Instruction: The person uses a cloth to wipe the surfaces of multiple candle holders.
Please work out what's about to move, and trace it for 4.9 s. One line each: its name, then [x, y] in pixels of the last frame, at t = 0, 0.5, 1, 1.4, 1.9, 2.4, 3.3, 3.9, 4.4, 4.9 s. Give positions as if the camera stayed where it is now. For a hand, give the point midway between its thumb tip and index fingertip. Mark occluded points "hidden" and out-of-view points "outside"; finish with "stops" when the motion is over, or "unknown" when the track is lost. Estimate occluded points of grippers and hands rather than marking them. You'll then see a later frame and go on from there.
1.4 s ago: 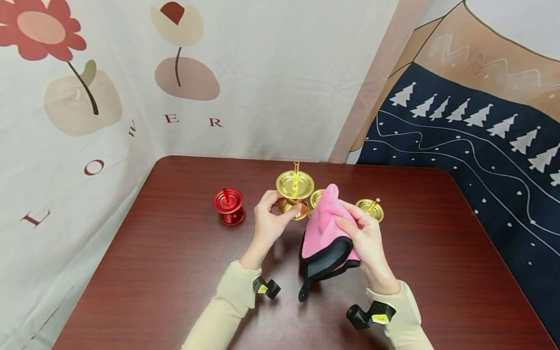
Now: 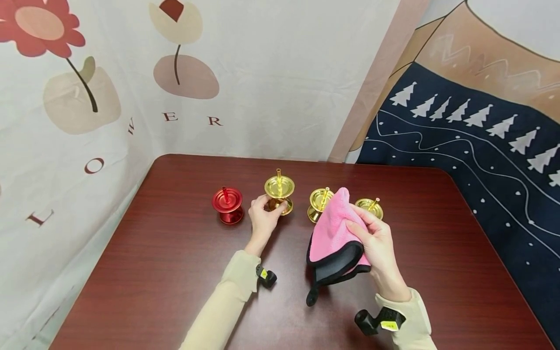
gold candle holder: [279, 193] [282, 199] [283, 200] [283, 204] stops
left hand: [274, 200] [275, 205] [275, 206] [274, 210] [268, 212] [249, 220] [218, 212] stops

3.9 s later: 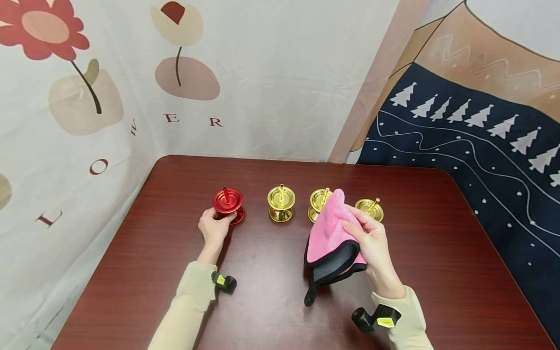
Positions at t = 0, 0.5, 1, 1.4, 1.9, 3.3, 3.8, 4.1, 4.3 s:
red candle holder: [229, 205] [230, 204] [233, 203] [240, 203] [259, 208] [289, 205] [297, 209] stops
pink cloth with black trim: [333, 241] [333, 241] [332, 241] [331, 241] [322, 240] hidden [316, 222] stops
left hand: [221, 213] [222, 211] [223, 211] [230, 211] [247, 215] [275, 210] [282, 213] stops

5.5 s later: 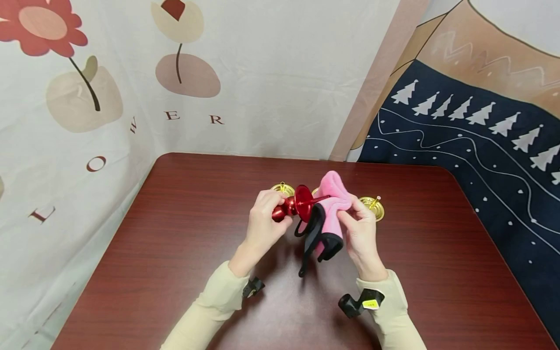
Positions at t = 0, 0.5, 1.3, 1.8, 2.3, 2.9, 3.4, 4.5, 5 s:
pink cloth with black trim: [326, 219] [322, 224] [315, 229] [322, 235] [333, 240] [328, 247] stops
right hand: [330, 204] [326, 208] [315, 208] [323, 213] [326, 217] [320, 222] [320, 218] stops

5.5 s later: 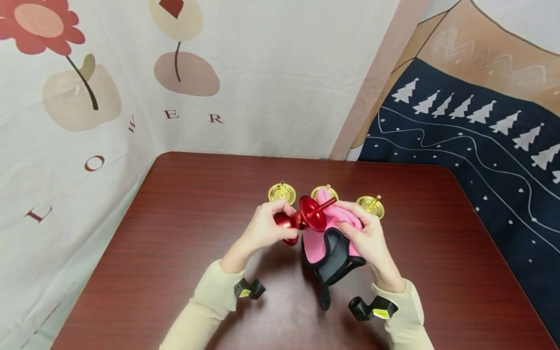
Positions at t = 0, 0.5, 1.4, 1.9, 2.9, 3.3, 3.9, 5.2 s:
red candle holder: [303, 219] [300, 214] [299, 207] [291, 197] [314, 199] [315, 195] [311, 189] [308, 191]
pink cloth with black trim: [331, 243] [327, 245] [322, 243] [320, 245] [321, 242] [320, 241] [319, 240] [319, 234]
left hand: [288, 224] [287, 221] [286, 214] [279, 206] [298, 214] [294, 208] [290, 203] [287, 206]
right hand: [328, 214] [321, 219] [324, 215] [321, 219] [326, 210] [327, 209] [319, 216] [312, 216]

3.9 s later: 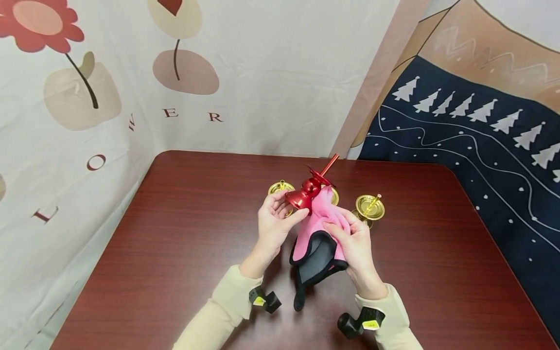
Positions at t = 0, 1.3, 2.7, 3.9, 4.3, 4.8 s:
red candle holder: [311, 188] [308, 190] [302, 189] [294, 198] [291, 201] [270, 196]
left hand: [290, 202] [287, 205] [283, 203] [284, 207] [284, 207] [265, 204]
right hand: [319, 215] [312, 215] [319, 213] [309, 216] [307, 218] [321, 220]

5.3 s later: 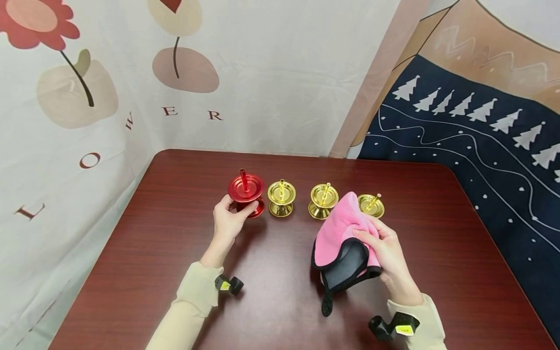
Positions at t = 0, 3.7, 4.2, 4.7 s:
red candle holder: [247, 193] [237, 200] stops
pink cloth with black trim: [346, 246] [421, 272] stops
left hand: [243, 199] [231, 204] stops

